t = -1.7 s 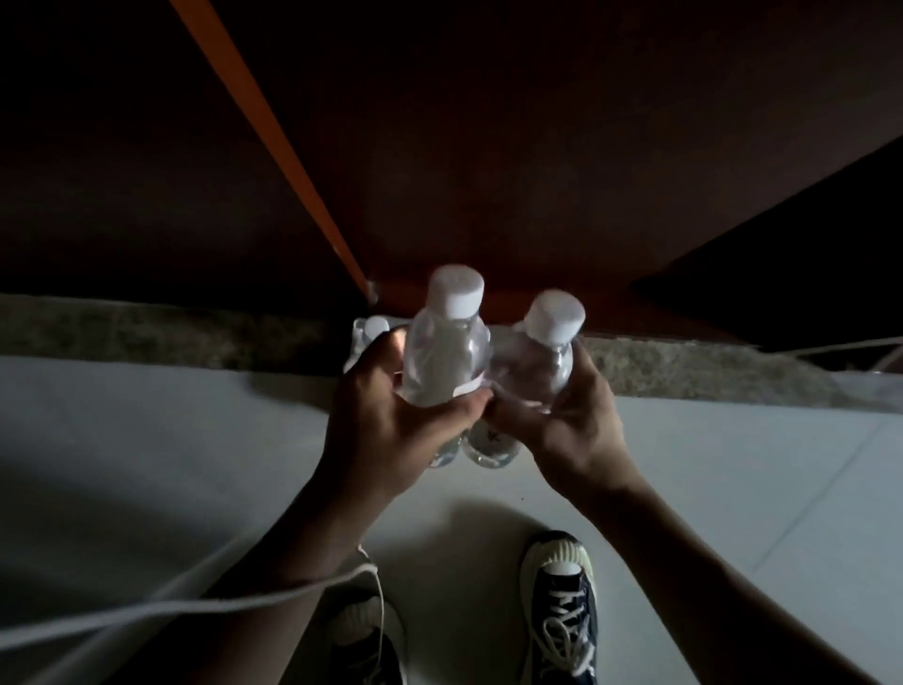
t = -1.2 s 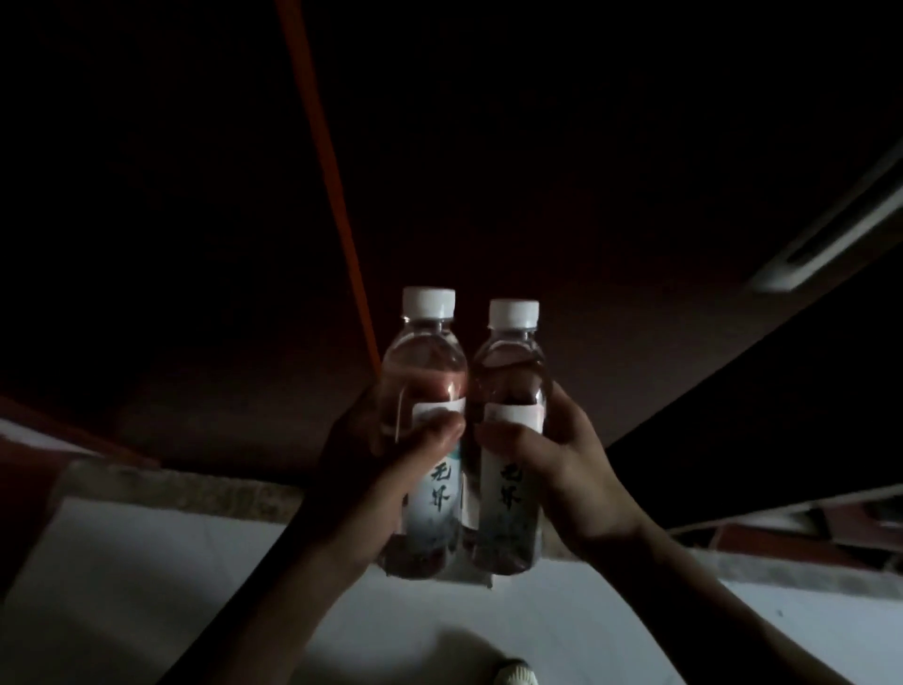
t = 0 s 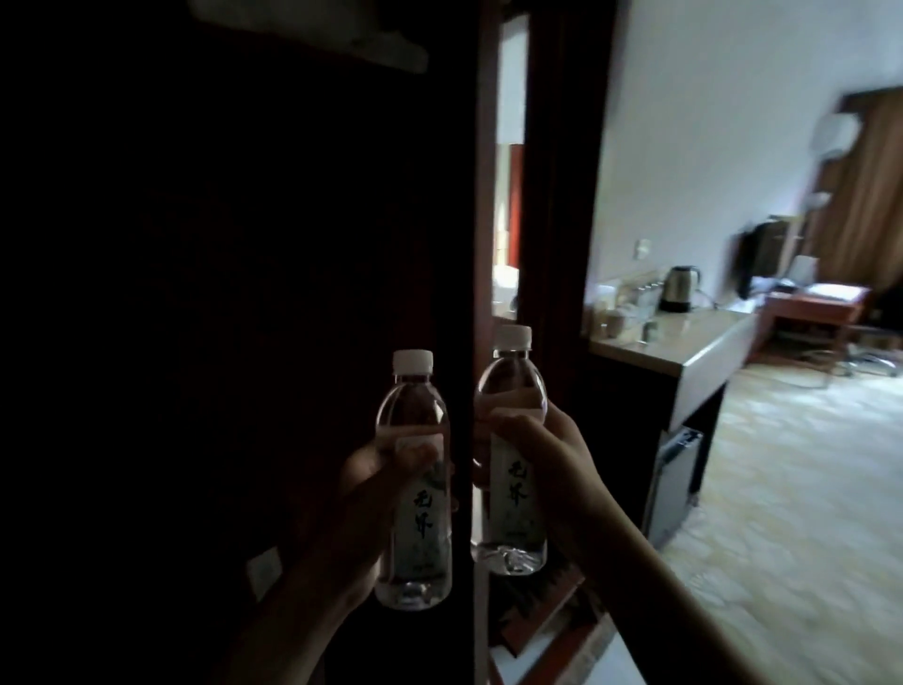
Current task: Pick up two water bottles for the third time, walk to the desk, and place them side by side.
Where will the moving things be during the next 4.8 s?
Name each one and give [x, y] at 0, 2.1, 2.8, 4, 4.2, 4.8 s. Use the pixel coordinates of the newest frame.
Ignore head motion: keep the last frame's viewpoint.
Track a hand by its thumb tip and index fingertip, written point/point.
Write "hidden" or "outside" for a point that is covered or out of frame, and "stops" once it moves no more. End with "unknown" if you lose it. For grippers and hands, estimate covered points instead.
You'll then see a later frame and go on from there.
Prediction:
clear water bottle with white cap: [413, 483] [881, 270] [899, 253] outside outside outside
clear water bottle with white cap: [509, 455] outside outside outside outside outside
left hand: [441, 452]/[440, 449] [899, 259]/[895, 267] outside outside outside outside
right hand: [487, 427]/[479, 417] outside outside outside outside outside

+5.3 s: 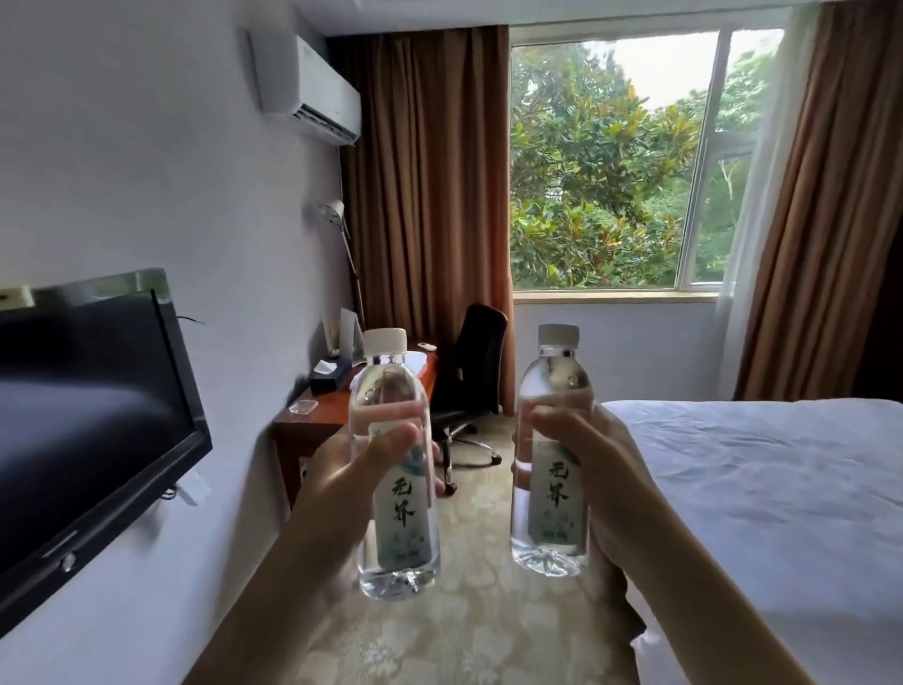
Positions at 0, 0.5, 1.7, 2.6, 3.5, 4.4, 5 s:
clear water bottle with white cap: [394, 466] [419, 319] [407, 280] [362, 321] [353, 400] [317, 403] [313, 404]
clear water bottle with white cap: [552, 452] [489, 315] [439, 274] [370, 316] [358, 391] [324, 396] [320, 394]
left hand: [413, 442]/[431, 436] [427, 299]/[439, 307] [415, 268]/[409, 273] [369, 319]/[359, 317] [364, 397]/[348, 399] [330, 404]/[319, 407] [327, 406]/[313, 410]
right hand: [528, 431]/[523, 418] [475, 301]/[482, 304] [435, 271]/[432, 271] [371, 318]/[363, 317] [364, 394]/[354, 391] [331, 403]/[325, 401] [330, 401]/[323, 401]

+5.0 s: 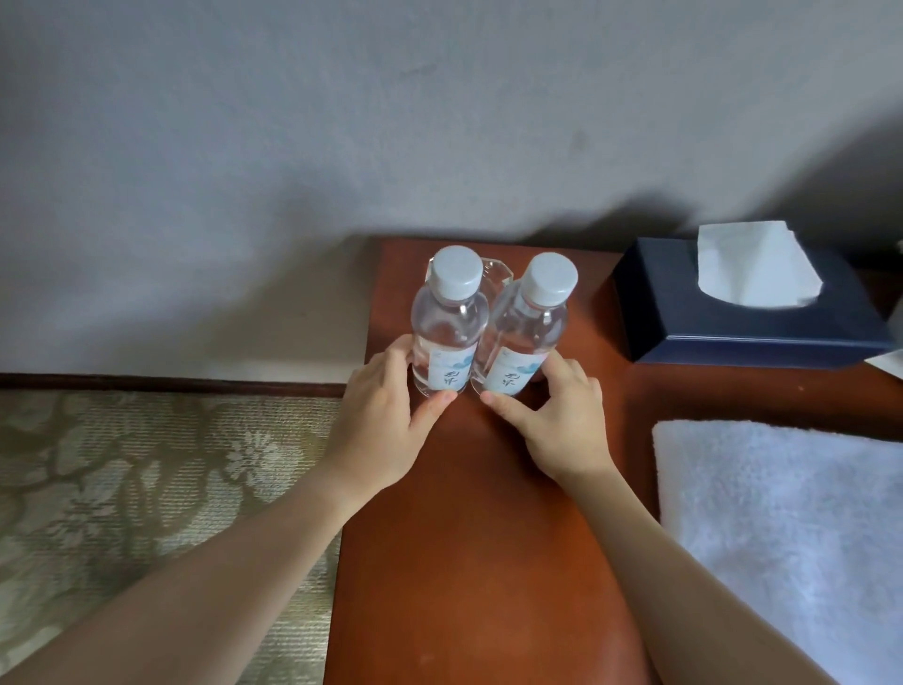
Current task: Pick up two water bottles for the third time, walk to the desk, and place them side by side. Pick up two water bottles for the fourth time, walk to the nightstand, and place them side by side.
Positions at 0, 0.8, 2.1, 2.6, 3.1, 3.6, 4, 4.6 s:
left hand: [449, 388]/[421, 343] [434, 358]/[369, 278] unknown
right hand: [484, 389]/[507, 355] [506, 362]/[596, 279] unknown

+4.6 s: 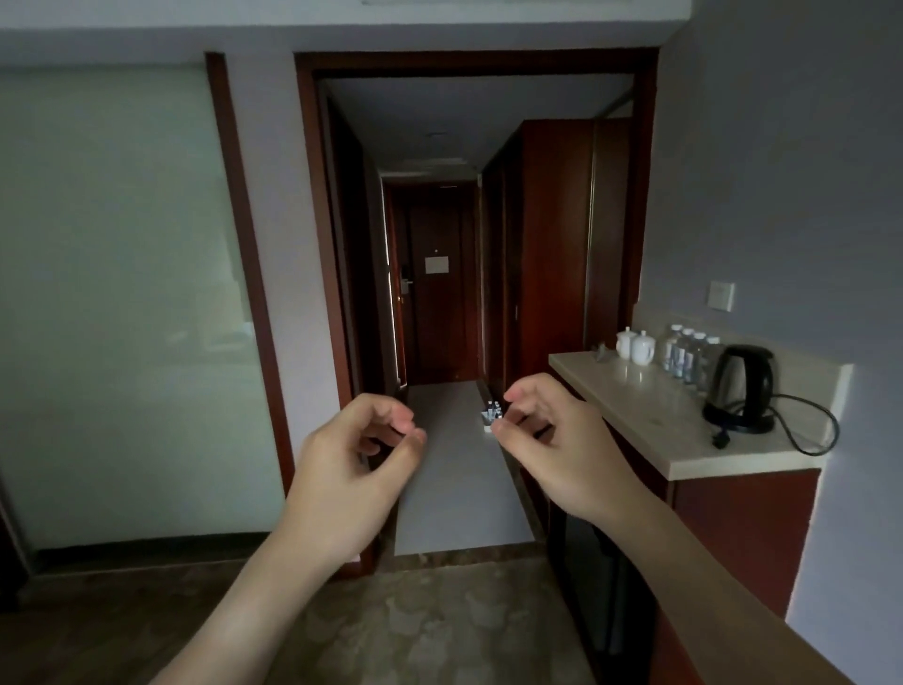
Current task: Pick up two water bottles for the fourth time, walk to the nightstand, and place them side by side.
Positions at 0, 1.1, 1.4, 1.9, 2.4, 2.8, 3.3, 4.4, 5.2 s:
left hand: [416, 433]/[419, 430] [446, 306]/[446, 303] [448, 296]/[448, 292] [432, 286]/[432, 283] [446, 282]/[445, 281] [445, 277]/[444, 277] [441, 281]/[440, 276] [479, 302]/[480, 300] [489, 380]/[494, 378]
right hand: [491, 424]/[499, 402] [466, 306]/[470, 301] [464, 294]/[466, 290] [445, 286]/[447, 283] [458, 282]/[460, 280] [456, 276]/[457, 273] [450, 277]/[451, 274] [486, 297]/[489, 296] [494, 376]/[497, 374]

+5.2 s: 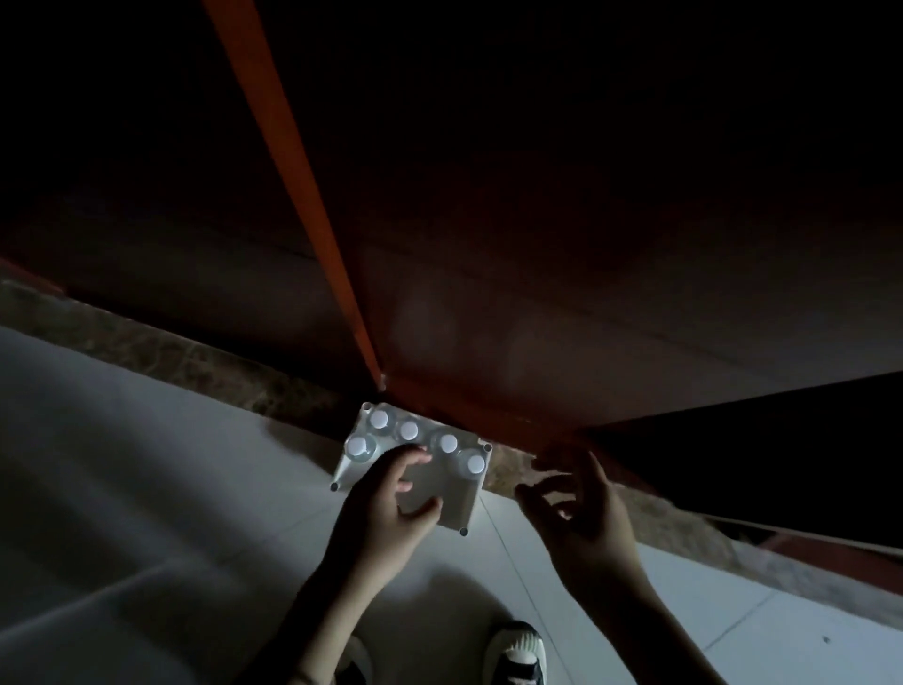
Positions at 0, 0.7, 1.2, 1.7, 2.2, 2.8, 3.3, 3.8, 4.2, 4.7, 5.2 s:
clear water bottle with white cap: [446, 452] [447, 452] [440, 393] hidden hidden hidden hidden hidden hidden hidden hidden
clear water bottle with white cap: [471, 469] [475, 467] [539, 397] hidden hidden hidden hidden hidden hidden hidden hidden
left hand: [445, 503]/[439, 456] [454, 464]/[450, 441] [477, 400]/[461, 356] unknown
right hand: [509, 494]/[531, 470] [455, 479]/[475, 451] [492, 429]/[525, 365] unknown

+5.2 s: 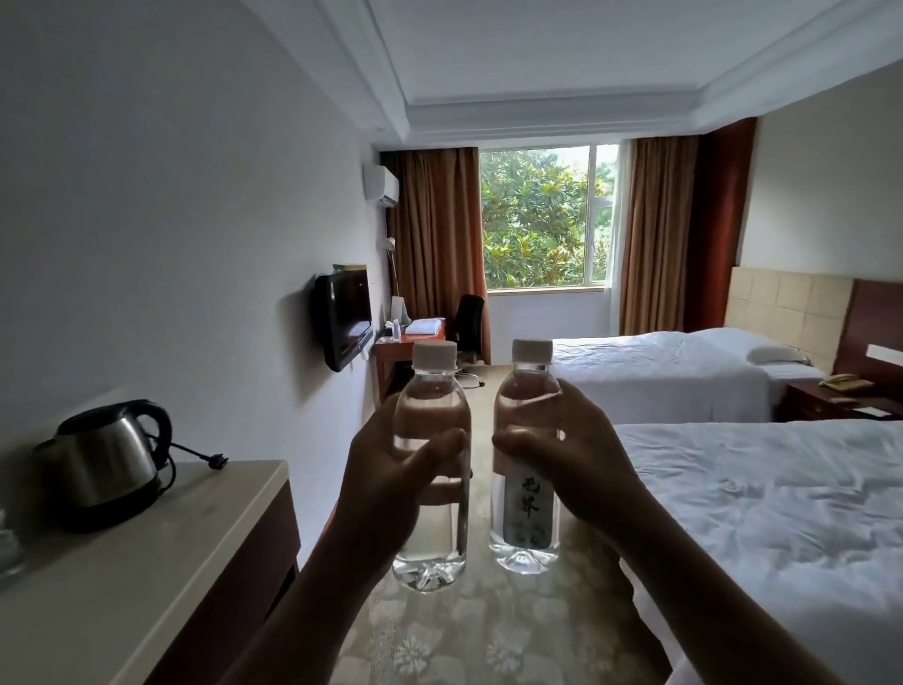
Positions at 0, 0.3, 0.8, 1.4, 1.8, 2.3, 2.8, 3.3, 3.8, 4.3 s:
clear water bottle with white cap: [432, 468] [428, 359] [466, 318] [493, 287] [476, 278] [485, 275] [503, 265] [530, 262] [576, 266] [615, 263]
clear water bottle with white cap: [528, 458] [489, 373] [498, 323] [518, 294] [499, 282] [503, 277] [519, 266] [542, 264] [588, 269] [627, 267]
left hand: [468, 436]/[454, 399] [448, 338]/[442, 322] [476, 304]/[475, 296] [501, 279]/[499, 274] [481, 270]/[480, 268] [490, 268]/[490, 266] [508, 259]/[507, 258] [532, 257]/[536, 255] [579, 263]/[584, 259] [617, 262]/[623, 257]
right hand: [496, 438]/[504, 390] [466, 357]/[476, 334] [486, 311]/[490, 303] [510, 286]/[511, 280] [492, 277]/[495, 271] [498, 272]/[501, 268] [514, 262]/[518, 259] [538, 261]/[545, 258] [585, 265]/[594, 263] [624, 263]/[633, 260]

